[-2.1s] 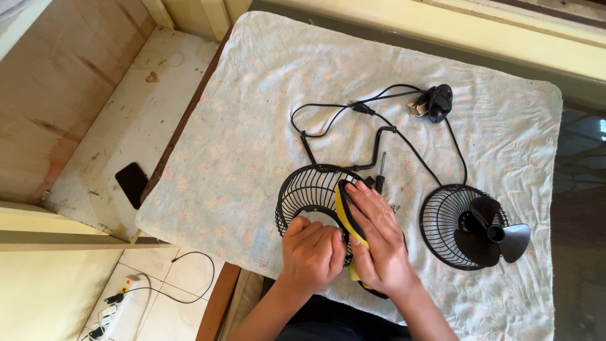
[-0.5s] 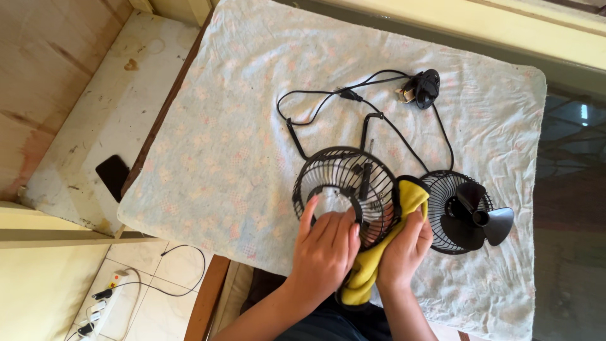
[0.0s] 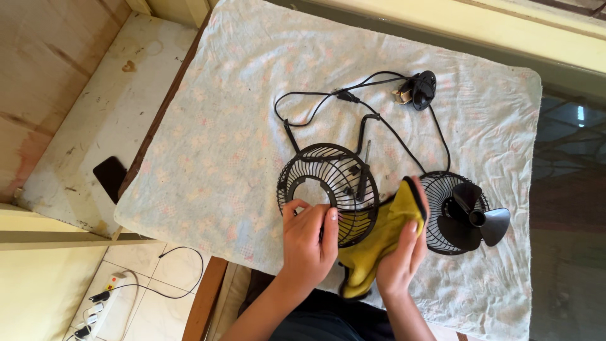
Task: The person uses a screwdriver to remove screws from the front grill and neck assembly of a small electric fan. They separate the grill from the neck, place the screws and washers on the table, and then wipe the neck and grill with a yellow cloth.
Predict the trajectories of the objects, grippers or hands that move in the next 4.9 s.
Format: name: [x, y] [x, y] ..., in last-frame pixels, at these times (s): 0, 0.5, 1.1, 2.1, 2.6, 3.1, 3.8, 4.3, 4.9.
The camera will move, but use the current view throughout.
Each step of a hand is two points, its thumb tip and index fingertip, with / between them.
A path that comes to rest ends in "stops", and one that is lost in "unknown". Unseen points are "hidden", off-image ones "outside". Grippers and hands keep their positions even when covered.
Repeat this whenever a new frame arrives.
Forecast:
black wire fan grill with open center ring: [328, 194] [331, 204] [325, 205] [321, 218] [327, 212] [313, 203] [313, 209] [304, 208] [301, 211]
yellow cloth with black trim: [383, 239] [352, 245] [358, 244] [369, 249] [370, 249] [337, 249] [356, 245] [336, 252] [336, 264]
left hand: [333, 208]/[335, 215] [338, 226]/[336, 232] [334, 225]/[331, 235] [337, 247]/[328, 257] [328, 225]/[329, 225] [324, 208]/[321, 224] [336, 235]/[323, 250] [317, 226]/[311, 240] [325, 238]/[313, 250]
right hand: [417, 223]/[413, 190] [363, 239]/[355, 207] [372, 215]/[365, 179] [361, 198]/[347, 169] [375, 184]/[354, 176] [353, 218]/[348, 195] [348, 191]/[341, 157] [343, 222]/[340, 185] [320, 223]/[301, 196]

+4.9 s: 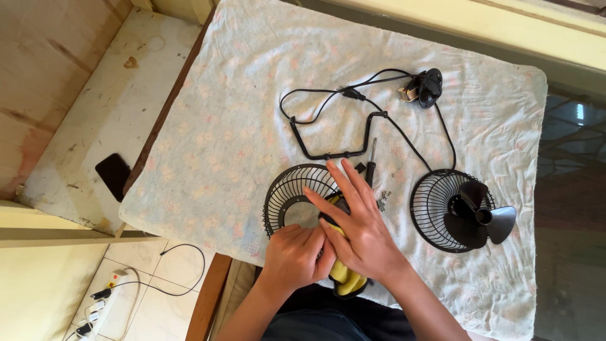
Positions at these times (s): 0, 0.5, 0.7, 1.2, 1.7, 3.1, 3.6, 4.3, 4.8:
black wire fan grill with open center ring: [306, 208] [307, 214] [308, 215] [320, 207] [326, 196] [317, 204] [314, 214] [311, 213] [286, 195]
yellow cloth with black trim: [342, 260] [341, 258] [337, 256] [362, 248] [361, 240] [337, 250] [355, 239] [354, 245] [350, 243]
left hand: [331, 235]/[318, 247] [323, 237]/[311, 251] [321, 235]/[313, 249] [334, 242]/[319, 251] [337, 217]/[333, 217] [315, 223]/[314, 234] [315, 237]/[309, 255] [314, 231]/[312, 247] [290, 209]/[288, 227]
right hand: [326, 220]/[307, 193] [335, 208]/[325, 173] [344, 221]/[340, 187] [385, 197]/[364, 185] [394, 204]/[369, 205] [350, 253]/[330, 229] [348, 203]/[327, 186] [344, 205]/[327, 181] [387, 245]/[372, 217]

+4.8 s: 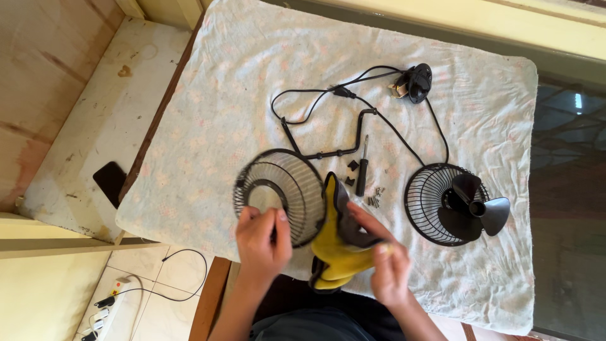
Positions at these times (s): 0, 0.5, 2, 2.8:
black wire fan grill with open center ring: [279, 197] [245, 189] stops
yellow cloth with black trim: [343, 242] [407, 265] [438, 278] [441, 258]
black three-blade fan propeller: [475, 208] [475, 208] [464, 209] [360, 211]
left hand: [281, 210]/[281, 228] [259, 187]/[258, 199] [470, 214]/[460, 202] [355, 216]/[355, 193]
right hand: [380, 242]/[364, 214] [472, 253]/[456, 235] [519, 280]/[493, 258] [446, 288]/[459, 254]

